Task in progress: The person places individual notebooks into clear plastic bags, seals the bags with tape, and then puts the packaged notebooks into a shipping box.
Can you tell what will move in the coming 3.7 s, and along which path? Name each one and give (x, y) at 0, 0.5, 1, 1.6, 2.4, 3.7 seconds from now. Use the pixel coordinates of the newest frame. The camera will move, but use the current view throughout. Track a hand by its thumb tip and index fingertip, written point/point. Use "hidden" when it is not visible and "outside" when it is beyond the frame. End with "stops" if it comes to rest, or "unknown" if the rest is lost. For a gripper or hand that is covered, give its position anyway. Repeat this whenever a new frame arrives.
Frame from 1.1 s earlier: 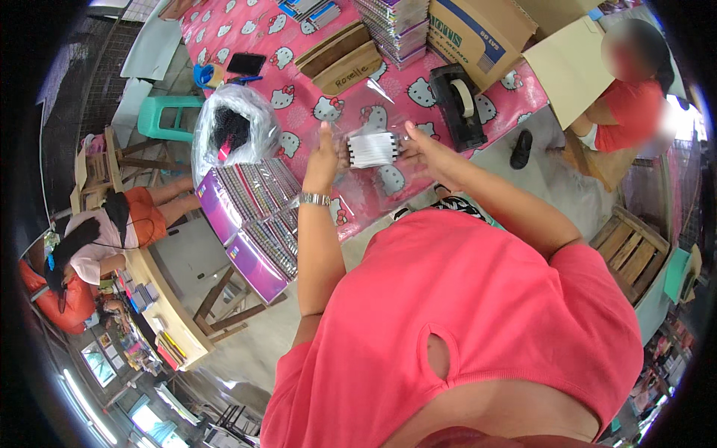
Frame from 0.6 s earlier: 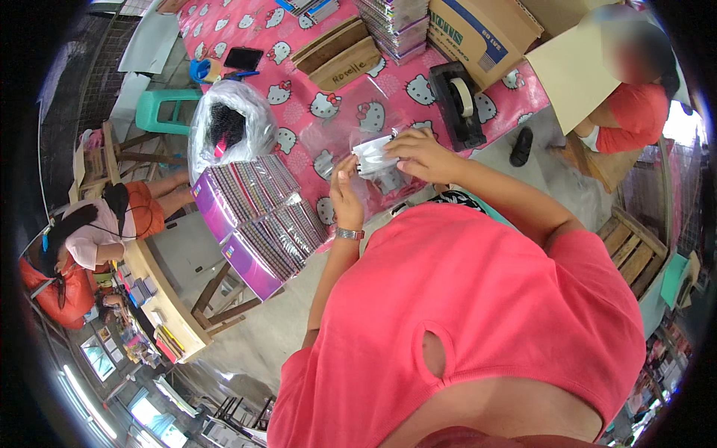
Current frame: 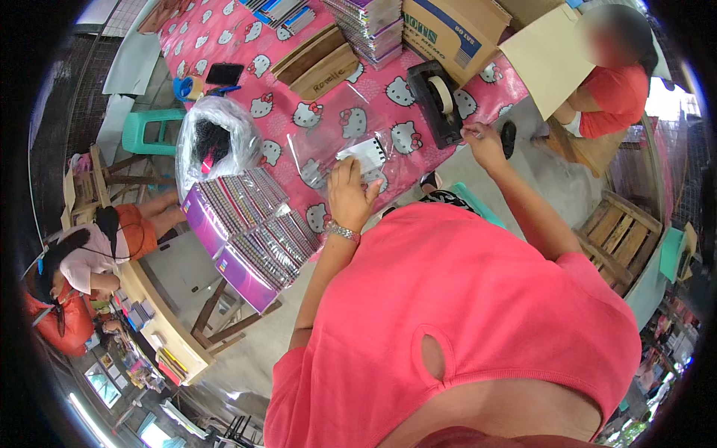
left hand: (380, 180)/(357, 161) (380, 178)/(356, 159) (378, 178)/(355, 161) (376, 182)/(358, 163) (365, 175)/(354, 159) (360, 163)/(350, 148)
right hand: (460, 131)/(464, 119) (456, 129)/(457, 130) (442, 163)/(442, 165) (376, 151)/(375, 133) (373, 173)/(354, 155) (468, 147)/(468, 148)

